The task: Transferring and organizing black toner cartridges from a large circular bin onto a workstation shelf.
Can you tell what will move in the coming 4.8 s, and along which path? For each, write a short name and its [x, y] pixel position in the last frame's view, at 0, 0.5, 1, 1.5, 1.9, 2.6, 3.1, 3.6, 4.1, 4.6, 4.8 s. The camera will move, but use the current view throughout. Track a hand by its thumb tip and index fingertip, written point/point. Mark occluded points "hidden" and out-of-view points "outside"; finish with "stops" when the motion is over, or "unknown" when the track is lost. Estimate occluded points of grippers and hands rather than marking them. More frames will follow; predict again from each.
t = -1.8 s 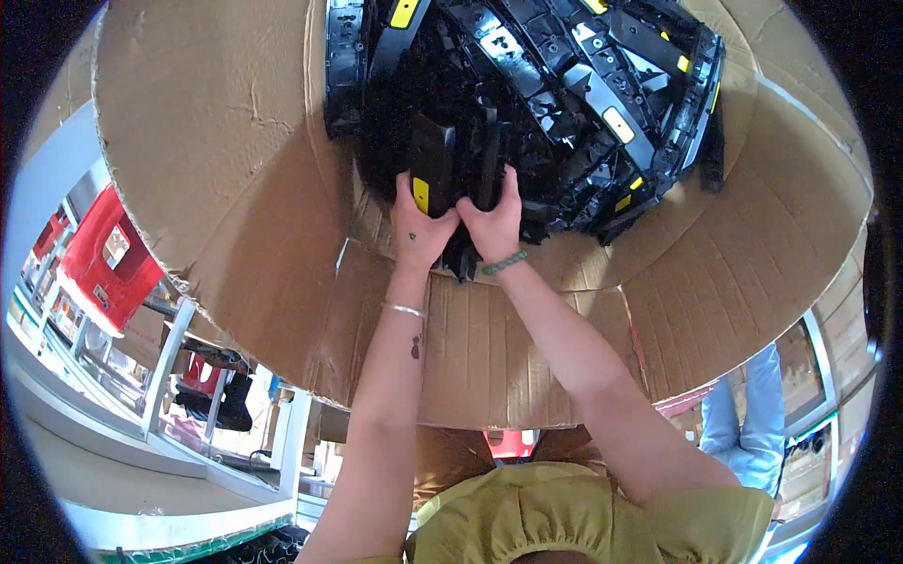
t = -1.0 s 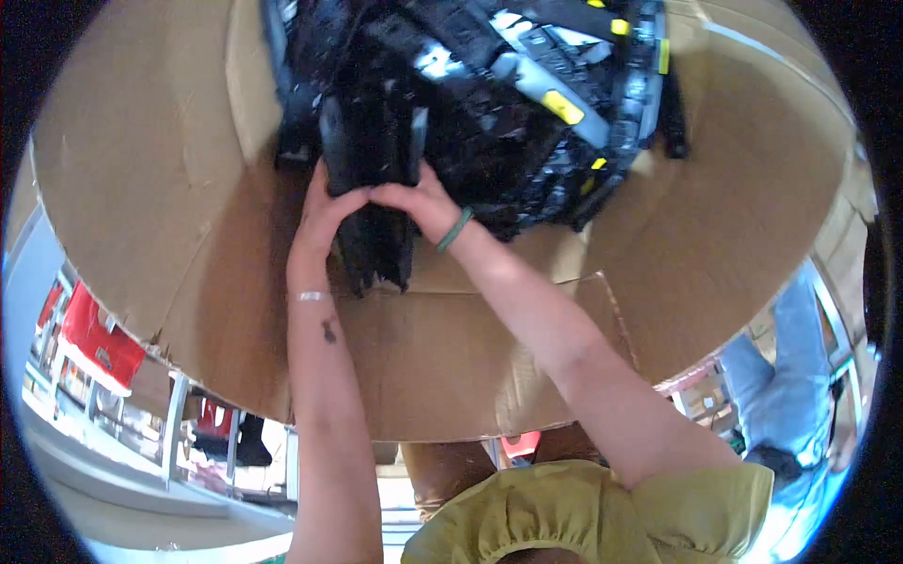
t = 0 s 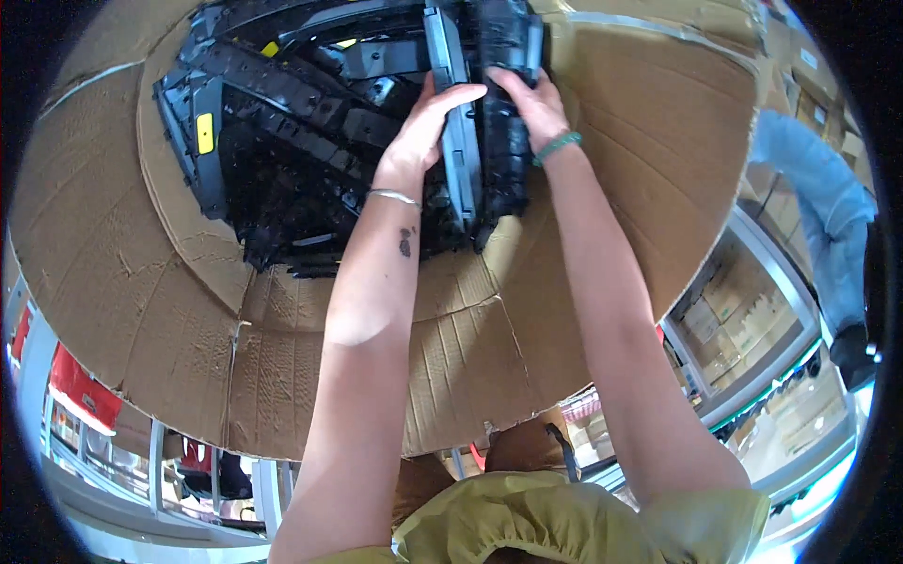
bunch of black toner cartridges: [483, 106] [375, 206] [294, 250] [297, 247] [291, 240] [271, 213] [267, 200] [262, 201] [309, 249] [356, 362] [398, 525]
left hand: [478, 95]/[460, 78] [375, 245]/[361, 186] [285, 271]/[277, 214] [284, 264]/[260, 207] [284, 269]/[271, 225] [264, 226]/[222, 185] [261, 214]/[230, 182] [248, 206]/[241, 182] [305, 281]/[293, 233] [370, 425]/[298, 321] [419, 563]/[324, 484]
right hand: [488, 73]/[495, 66] [380, 222]/[379, 192] [299, 258]/[300, 243] [296, 276]/[305, 240] [296, 263]/[307, 212] [277, 227]/[287, 189] [275, 204]/[276, 172] [265, 214]/[274, 152] [322, 272]/[323, 204] [372, 366]/[361, 306] [430, 545]/[389, 482]

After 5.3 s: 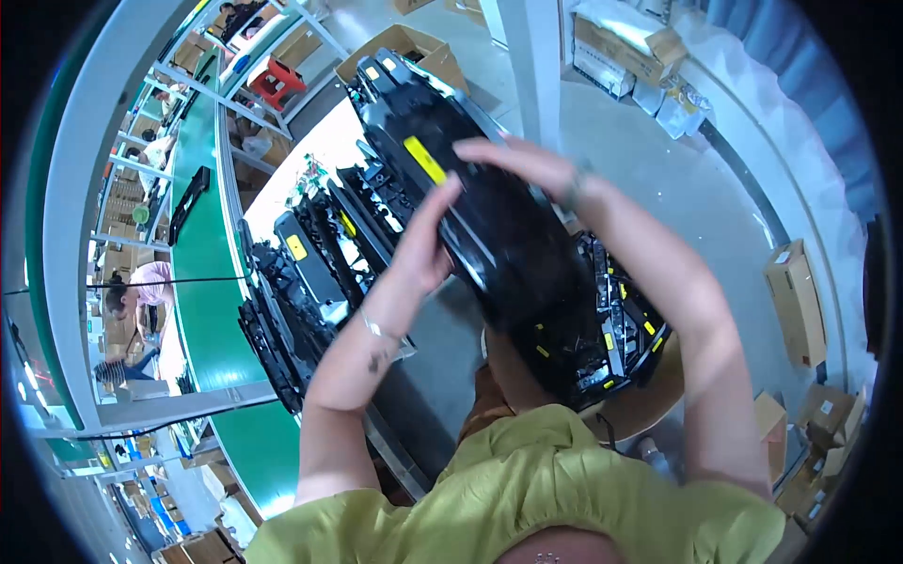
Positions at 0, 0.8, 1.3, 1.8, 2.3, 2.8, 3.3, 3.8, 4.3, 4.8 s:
bunch of black toner cartridges: [473, 190] [435, 152] [467, 148] [463, 158] hidden hidden hidden hidden hidden hidden
bunch of black toner cartridges: hidden hidden hidden hidden [584, 264] [560, 256] [553, 258] [550, 258] [572, 292] [585, 318]
left hand: [454, 184]/[475, 188] [436, 138]/[394, 124] [472, 164]/[457, 137] [466, 163]/[451, 141] [574, 315]/[571, 302] [568, 272]/[557, 237] [567, 271]/[554, 239] [566, 277]/[559, 260] [584, 291]/[581, 284] [580, 301]/[575, 295]
right hand: [468, 155]/[466, 157] [436, 123]/[466, 117] [473, 121]/[476, 122] [505, 141]/[498, 126] [600, 358]/[607, 351] [634, 325]/[650, 292] [633, 318]/[649, 294] [613, 322]/[628, 301] [613, 321]/[622, 312] [595, 327]/[593, 316]

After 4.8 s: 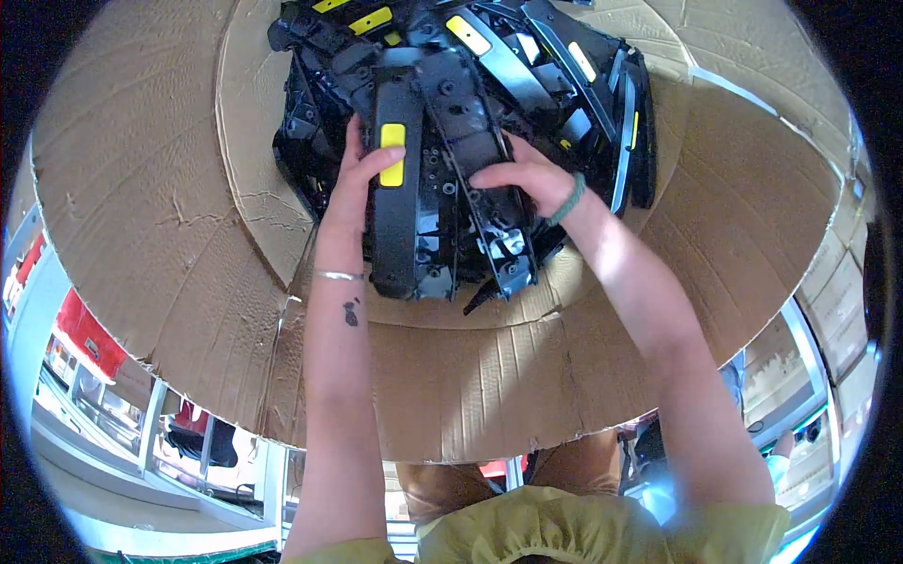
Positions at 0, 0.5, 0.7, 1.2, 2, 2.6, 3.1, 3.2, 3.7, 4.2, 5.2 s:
bunch of black toner cartridges: [435, 172] [443, 131] [438, 129] [434, 118] [406, 136] [492, 194] [520, 178] [515, 182] [329, 132] [373, 153] hidden
left hand: [391, 144]/[378, 124] [429, 141]/[376, 106] [419, 151]/[374, 126] [431, 155]/[391, 134] [370, 133]/[393, 122] [473, 219]/[478, 197] [509, 187]/[502, 167] [503, 201]/[493, 174] [268, 153]/[313, 112] [287, 172]/[338, 130] unknown
right hand: [474, 184]/[454, 141] [475, 151]/[483, 115] [496, 131]/[531, 110] [459, 155]/[507, 105] [427, 165]/[459, 95] [515, 225]/[525, 156] [541, 205]/[555, 126] [537, 222]/[553, 137] [316, 144]/[356, 62] [376, 165]/[409, 79] unknown

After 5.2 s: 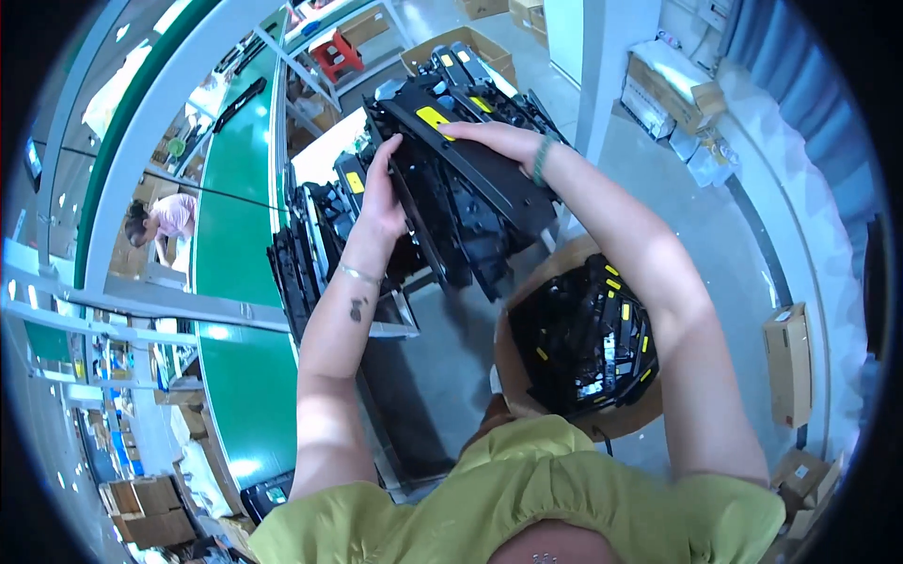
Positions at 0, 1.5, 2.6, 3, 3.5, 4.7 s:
bunch of black toner cartridges: [454, 176] [484, 138] hidden hidden hidden hidden
bunch of black toner cartridges: hidden hidden [606, 277] [606, 277] [605, 287] [573, 274]
left hand: [404, 136]/[437, 141] [520, 243]/[526, 201] [558, 378]/[565, 363] [612, 293]/[633, 272] [616, 292]/[632, 274] [585, 302]/[587, 292]
right hand: [450, 133]/[452, 158] [449, 106]/[466, 81] [582, 390]/[586, 380] [641, 322]/[651, 310] [635, 314]/[643, 310] [627, 350]/[643, 342]

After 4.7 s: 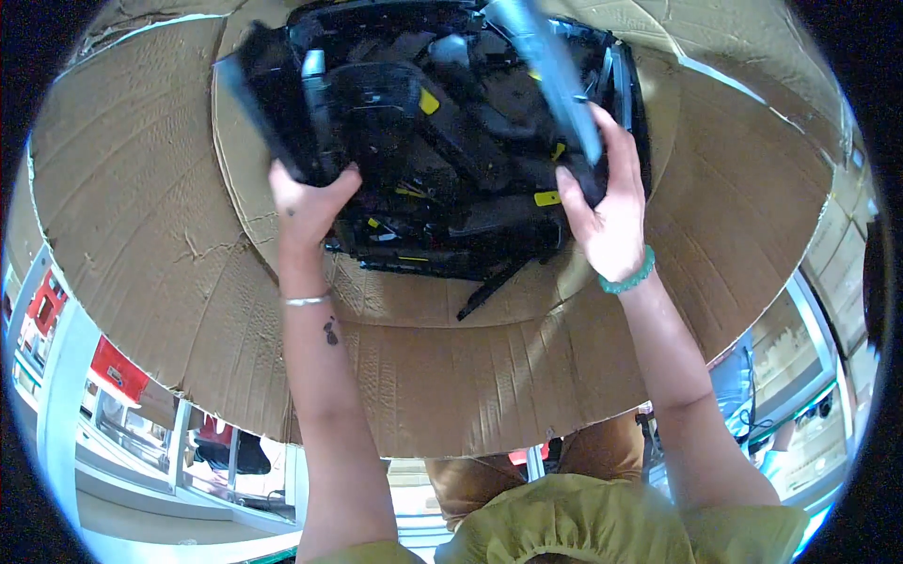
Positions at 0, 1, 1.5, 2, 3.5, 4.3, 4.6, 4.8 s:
bunch of black toner cartridges: [289, 113] [371, 133] [389, 124] [368, 128] [505, 214] [404, 246] [352, 244] [475, 228]
left hand: [351, 165]/[328, 138] [372, 124]/[333, 124] [393, 111]/[347, 110] [377, 142]/[367, 126] [554, 236]/[558, 218] [414, 284]/[413, 260] [393, 307]/[367, 267] [462, 271]/[432, 213]
right hand: [567, 172]/[591, 110] [402, 90]/[439, 36] [416, 110]/[440, 61] [387, 140]/[403, 79] [559, 230]/[546, 171] [430, 280]/[415, 210] [408, 302]/[398, 220] [469, 284]/[466, 243]

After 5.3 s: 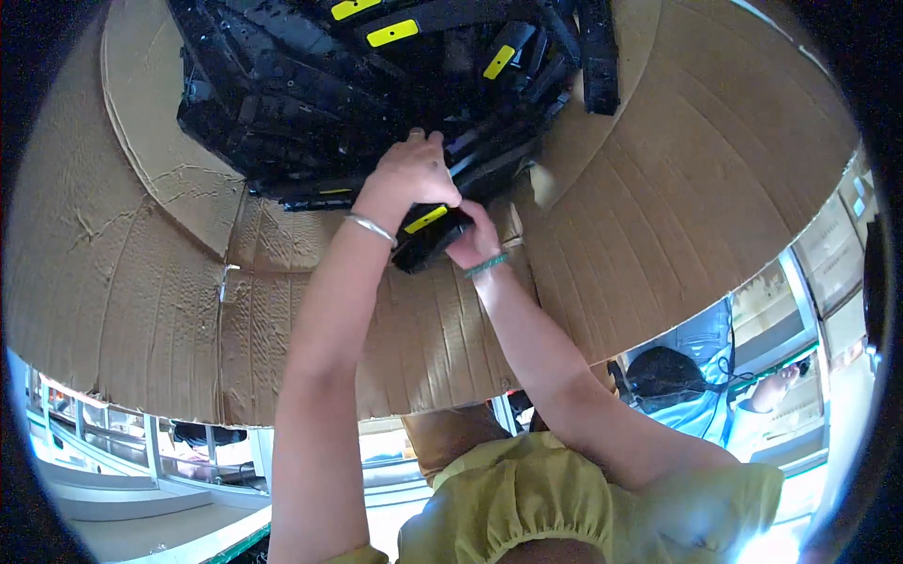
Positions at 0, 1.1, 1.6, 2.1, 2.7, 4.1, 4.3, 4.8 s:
bunch of black toner cartridges: [451, 190] [463, 333] outside outside [267, 558] [272, 557] stops
left hand: [454, 202]/[434, 138] [504, 419]/[466, 313] outside outside outside/[260, 550] [253, 548]/[243, 539] [253, 550]/[247, 544] [261, 551]/[246, 545]
right hand: [463, 201]/[445, 193] [546, 400]/[522, 263] outside outside outside/[243, 548] outside outside outside

